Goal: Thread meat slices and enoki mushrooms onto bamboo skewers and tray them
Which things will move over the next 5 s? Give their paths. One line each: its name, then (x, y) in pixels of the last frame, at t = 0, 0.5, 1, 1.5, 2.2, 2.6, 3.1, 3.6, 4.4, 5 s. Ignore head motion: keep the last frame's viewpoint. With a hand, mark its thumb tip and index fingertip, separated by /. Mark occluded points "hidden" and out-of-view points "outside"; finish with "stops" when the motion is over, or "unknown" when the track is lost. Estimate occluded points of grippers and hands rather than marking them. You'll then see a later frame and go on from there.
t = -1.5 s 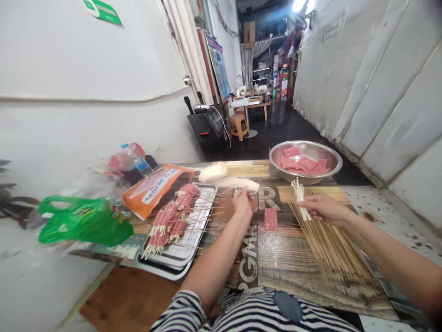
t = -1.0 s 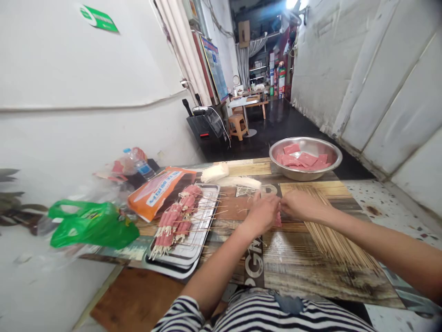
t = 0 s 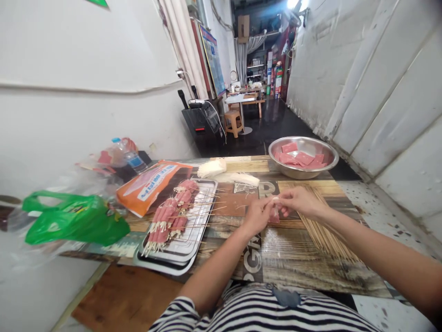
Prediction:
small bunch of enoki mushrooms: (275, 200) (275, 200) (275, 212) hidden hidden hidden hidden hidden hidden hidden
left hand: (275, 200)/(282, 199) (277, 202)/(279, 204) (274, 212)/(275, 213) (271, 220)/(274, 218) (273, 219)/(275, 220) (273, 222)/(276, 219) (269, 219)/(273, 219) (267, 217)/(269, 218) (273, 222)/(270, 222) (272, 217)/(268, 222)
right hand: (271, 201)/(276, 206) (274, 202)/(277, 205) (276, 213)/(273, 216) (274, 222)/(272, 219) (277, 222)/(271, 218) (272, 219)/(271, 222) (275, 224)/(269, 219) (272, 223)/(268, 220) (270, 220)/(271, 223) (273, 218)/(268, 215)

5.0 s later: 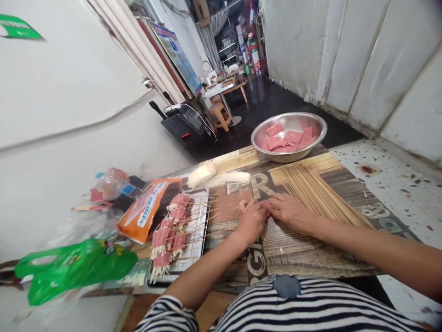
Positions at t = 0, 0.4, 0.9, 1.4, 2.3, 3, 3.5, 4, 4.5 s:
left hand: (269, 211)/(267, 216) (267, 210)/(268, 211) (268, 209)/(267, 212) (267, 210)/(271, 209) (264, 203)/(264, 211) (267, 204)/(268, 203) (267, 203)/(270, 203) stops
right hand: (269, 212)/(265, 209) (266, 211)/(268, 213) (267, 211)/(270, 213) (268, 207)/(268, 211) (265, 205)/(268, 206) (265, 202)/(267, 205) unknown

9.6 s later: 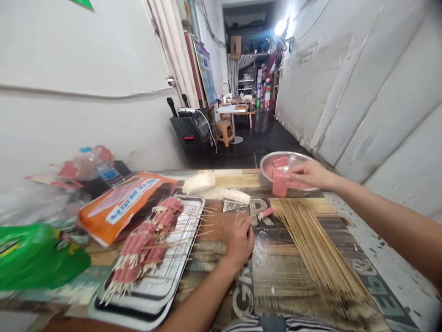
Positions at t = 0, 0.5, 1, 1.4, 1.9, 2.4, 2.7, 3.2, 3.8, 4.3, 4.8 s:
pink meat slice: (280, 183) (268, 252) stops
small bunch of enoki mushrooms: hidden hidden hidden hidden hidden hidden (242, 198) (239, 187) (258, 200) (265, 235) (265, 227)
left hand: (249, 227)/(255, 216) (243, 230)/(251, 223) (244, 227)/(251, 221) (245, 228)/(251, 226) (246, 229)/(252, 226) (245, 220)/(248, 211) (248, 213)/(249, 203) (249, 210)/(250, 204) (255, 204)/(259, 191) (280, 225)/(285, 227) (280, 229)/(273, 234)
right hand: (285, 180)/(284, 184) (270, 256)/(272, 259) (250, 196)/(250, 198) (248, 198)/(249, 195) (248, 199)/(247, 194) (249, 196)/(251, 197) (249, 198)/(251, 202) (247, 190)/(250, 194) (268, 201)/(274, 204) (279, 214)/(280, 218) (276, 220)/(279, 222)

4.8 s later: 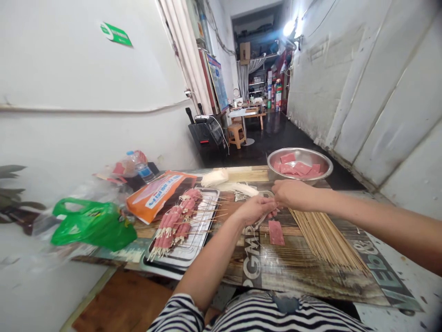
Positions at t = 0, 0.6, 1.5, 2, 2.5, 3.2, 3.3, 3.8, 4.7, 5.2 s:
small bunch of enoki mushrooms: (269, 207) (272, 207) (277, 231) (277, 237) (277, 237) hidden hidden hidden hidden hidden
left hand: (281, 206)/(277, 213) (277, 210)/(275, 215) (277, 229)/(279, 230) (277, 242)/(280, 245) (278, 242)/(281, 244) (279, 239)/(281, 239) (278, 238)/(280, 238) (274, 237)/(278, 237) stops
right hand: (279, 202)/(283, 204) (275, 209)/(278, 215) (278, 231)/(279, 234) (281, 244)/(276, 243) (281, 244)/(276, 242) (277, 236)/(276, 239) (278, 235)/(276, 237) (279, 243)/(274, 239) (276, 234)/(274, 234) (276, 235)/(271, 232)

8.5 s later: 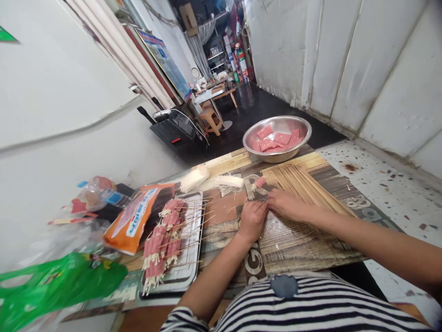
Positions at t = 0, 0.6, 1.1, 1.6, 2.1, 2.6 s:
pink meat slice: (260, 182) (260, 177) (285, 222) (283, 223) (281, 221) (272, 209)
small bunch of enoki mushrooms: (254, 186) (255, 184) (277, 228) (274, 228) (272, 227) (266, 216)
bamboo skewer: hidden (269, 183) (299, 230) (296, 231) (294, 229) (282, 214)
right hand: (268, 204)/(269, 206) (278, 186)/(276, 187) (305, 238)/(298, 237) (303, 238)/(298, 237) (299, 236)/(295, 237) (291, 221)/(291, 225)

